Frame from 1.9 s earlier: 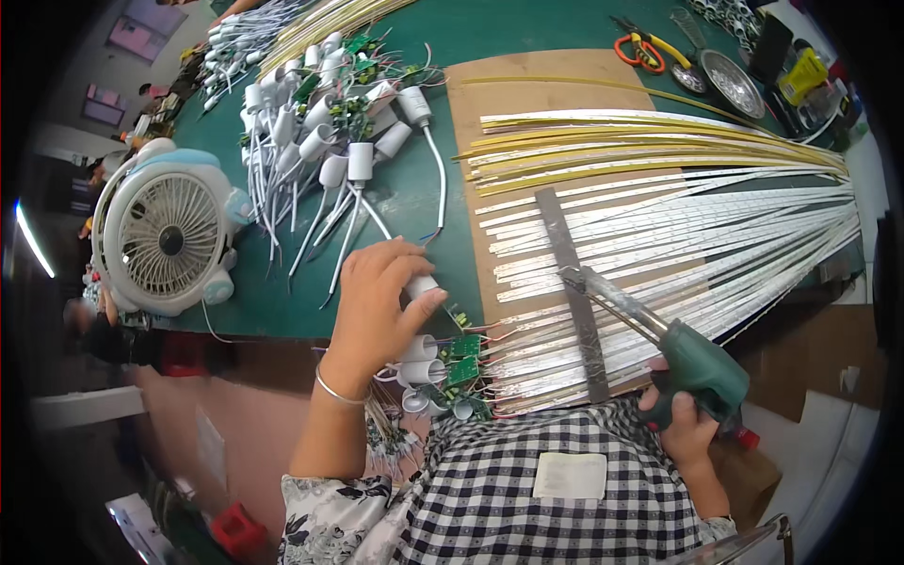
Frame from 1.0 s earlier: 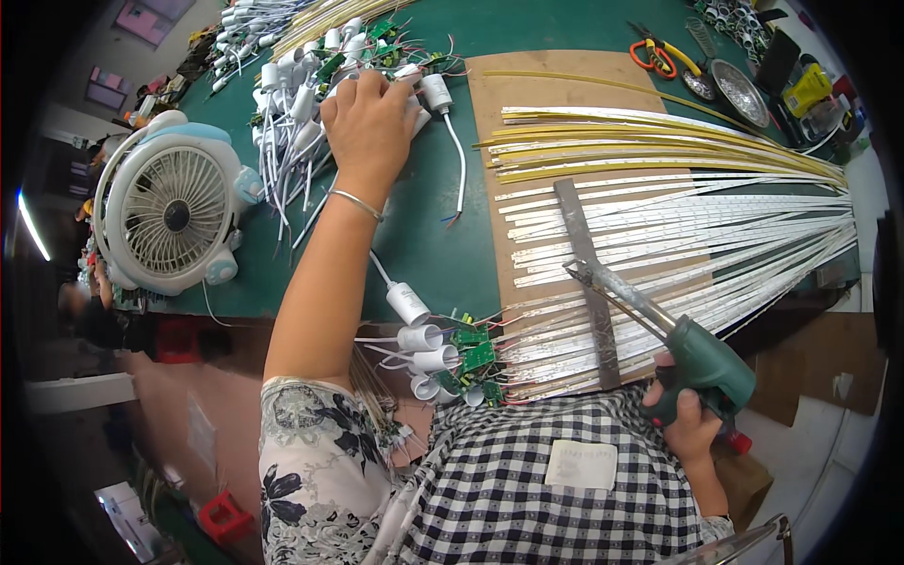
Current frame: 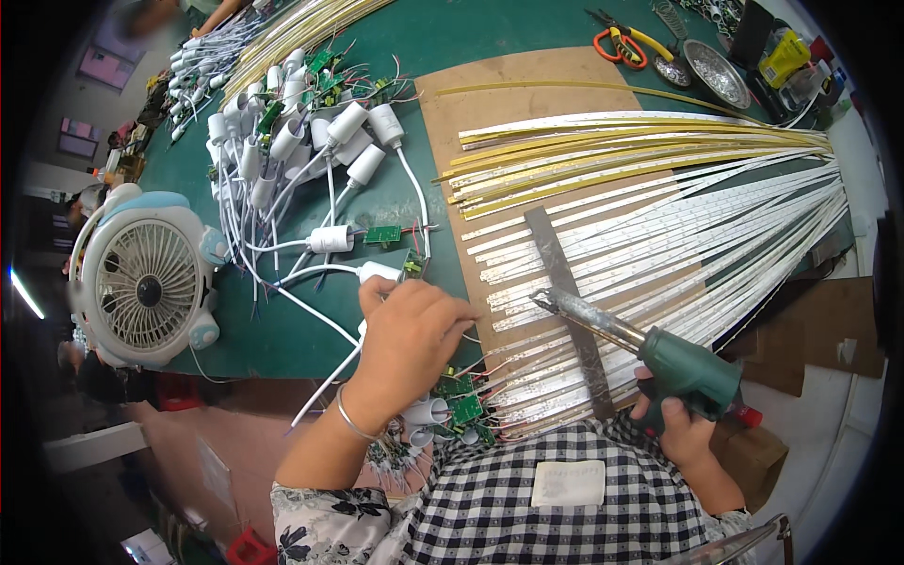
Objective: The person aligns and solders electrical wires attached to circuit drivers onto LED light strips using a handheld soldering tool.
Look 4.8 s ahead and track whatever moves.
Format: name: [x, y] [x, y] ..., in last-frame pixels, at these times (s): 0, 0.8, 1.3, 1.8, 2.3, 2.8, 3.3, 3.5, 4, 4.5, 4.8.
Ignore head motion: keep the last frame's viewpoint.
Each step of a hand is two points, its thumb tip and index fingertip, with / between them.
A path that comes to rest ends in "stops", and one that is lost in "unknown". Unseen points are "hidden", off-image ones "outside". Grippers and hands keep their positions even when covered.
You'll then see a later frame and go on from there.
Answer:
green soldering gun: [684, 367] [661, 384] [650, 381] [644, 381] [647, 384] [669, 381] [652, 379] [658, 380] stops
left hand: [462, 322]/[465, 316] [474, 335]/[475, 332] [478, 336]/[476, 334] [476, 336]/[473, 339] [475, 336]/[476, 332] [471, 336]/[472, 332] [462, 335]/[464, 334] [469, 332]/[471, 329] [458, 350]/[465, 343] [464, 329]/[463, 325] [469, 326]/[468, 324]
right hand: [665, 401]/[660, 349] [631, 417]/[633, 387] [624, 414]/[623, 384] [620, 413]/[620, 386] [623, 412]/[634, 372] [634, 416]/[634, 387] [626, 411]/[634, 378] [630, 413]/[639, 379] [634, 412]/[643, 376] [639, 404]/[645, 370] [638, 405]/[644, 370]

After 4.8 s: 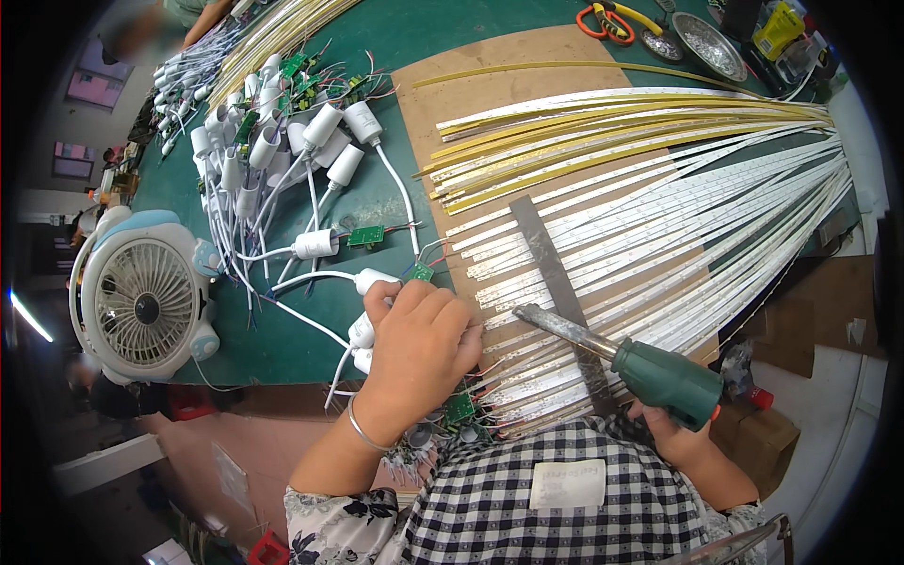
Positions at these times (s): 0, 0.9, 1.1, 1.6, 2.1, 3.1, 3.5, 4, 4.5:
green soldering gun: [661, 377] [642, 386] [642, 386] [670, 379] [670, 379] [684, 368] [684, 363] [671, 367] [668, 367]
left hand: [469, 327]/[467, 325] [472, 326]/[472, 325] [473, 326]/[473, 325] [472, 331]/[468, 330] [471, 331]/[466, 332] [452, 259]/[438, 225] [454, 248]/[449, 233] [470, 345]/[479, 334] [469, 334]/[469, 326]
right hand: [638, 405]/[644, 370] [616, 418]/[621, 385] [616, 418]/[620, 388] [642, 410]/[646, 370] [641, 409]/[646, 372] [661, 394]/[655, 351] [658, 388]/[651, 345] [650, 397]/[640, 354] [649, 394]/[646, 352]

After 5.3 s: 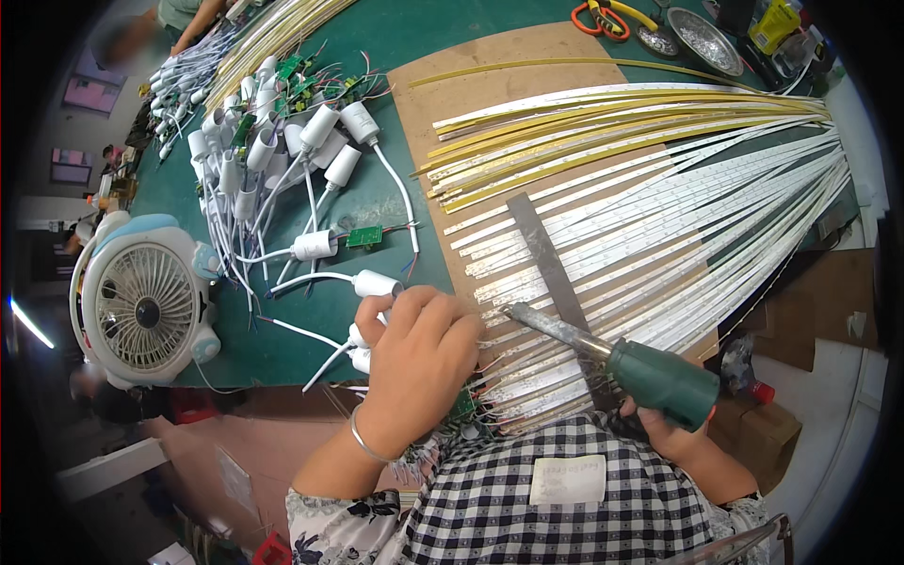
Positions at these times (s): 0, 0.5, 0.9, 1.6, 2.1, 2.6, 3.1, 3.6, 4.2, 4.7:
green soldering gun: [657, 377] [621, 283] [519, 283] [526, 280] [704, 356] [668, 393] [644, 388] [650, 390] [643, 389] [657, 387]
white socket with cable and driver board: [376, 285] [382, 303] [382, 303] [383, 294] [369, 292] [365, 285] [367, 283] [369, 281] [369, 278] [359, 290]
left hand: [465, 340]/[473, 331] [466, 358]/[473, 352] [476, 361]/[486, 347] [480, 355]/[481, 348] [464, 339]/[465, 333] [466, 334]/[464, 329] [467, 333]/[466, 326] [467, 334]/[466, 326] [467, 332]/[466, 325] [458, 336]/[455, 329]
right hand: [631, 409]/[640, 364] [612, 329]/[585, 290] [498, 357]/[504, 327] [513, 340]/[519, 320] [660, 396]/[650, 354] [627, 425]/[634, 377] [613, 421]/[614, 390] [616, 420]/[618, 392] [614, 416]/[618, 389] [627, 415]/[640, 368]

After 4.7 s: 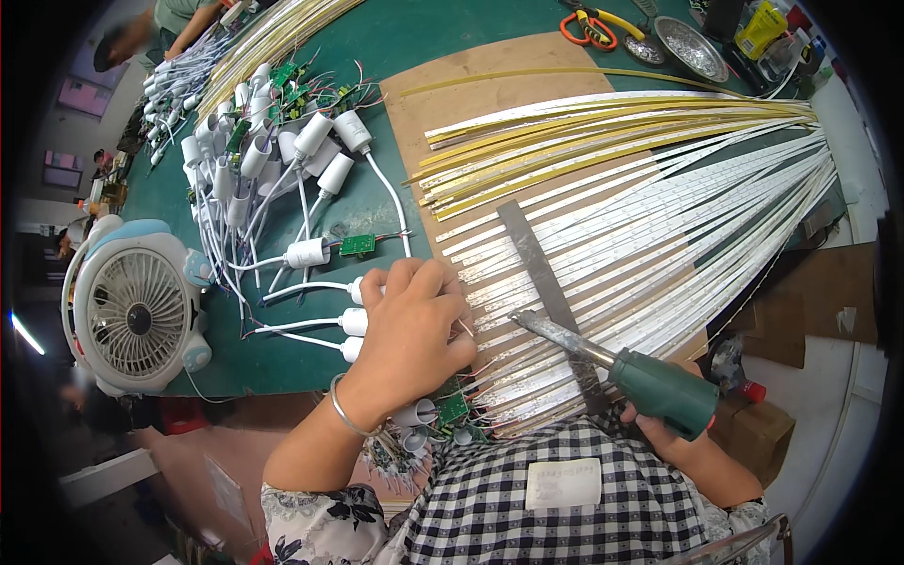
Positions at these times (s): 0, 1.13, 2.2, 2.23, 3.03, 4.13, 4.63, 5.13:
green soldering gun: [657, 387] [652, 384] [634, 389] [637, 387] [683, 364] [695, 347] [683, 302] [548, 279]
white socket with cable and driver board: [359, 290] [359, 292] [367, 296] [367, 296] [368, 301] [371, 323] stops
white socket with cable and driver board: [307, 253] [307, 253] [307, 253] [307, 253] [307, 253] [288, 262] [364, 305] [365, 331]
left hand: [457, 336]/[454, 328] [464, 336]/[471, 329] [467, 336]/[467, 331] [467, 336]/[467, 331] [463, 332]/[463, 329] [390, 236]/[387, 229] [482, 333]/[478, 327] [498, 361]/[489, 351]
right hand: [627, 415]/[639, 368] [623, 415]/[630, 378] [610, 415]/[613, 384] [611, 413]/[615, 382] [661, 393]/[649, 348] [674, 378]/[663, 334] [656, 332]/[626, 324] [512, 354]/[512, 316]

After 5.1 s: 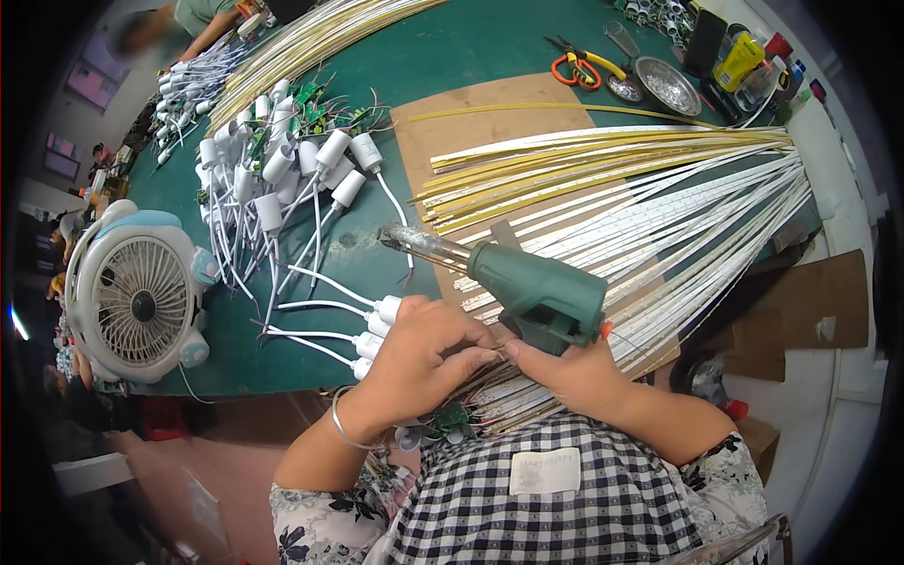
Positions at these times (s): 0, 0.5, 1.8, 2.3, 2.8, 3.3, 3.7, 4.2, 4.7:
green soldering gun: [534, 288] [529, 299] [658, 363] [643, 374] [625, 387] [622, 386] [637, 385] stops
white socket with cable and driver board: [390, 309] [392, 310] [368, 295] stops
left hand: [490, 359]/[482, 350] [493, 359]/[486, 349] [465, 327]/[464, 323] [463, 333]/[462, 330] stops
right hand: [503, 353]/[503, 321] [503, 354]/[505, 317] [615, 396]/[613, 359] [613, 410]/[606, 378] [600, 418]/[592, 392] [596, 420]/[589, 394] [612, 412]/[613, 381] [606, 417]/[602, 391] [606, 419]/[602, 390]

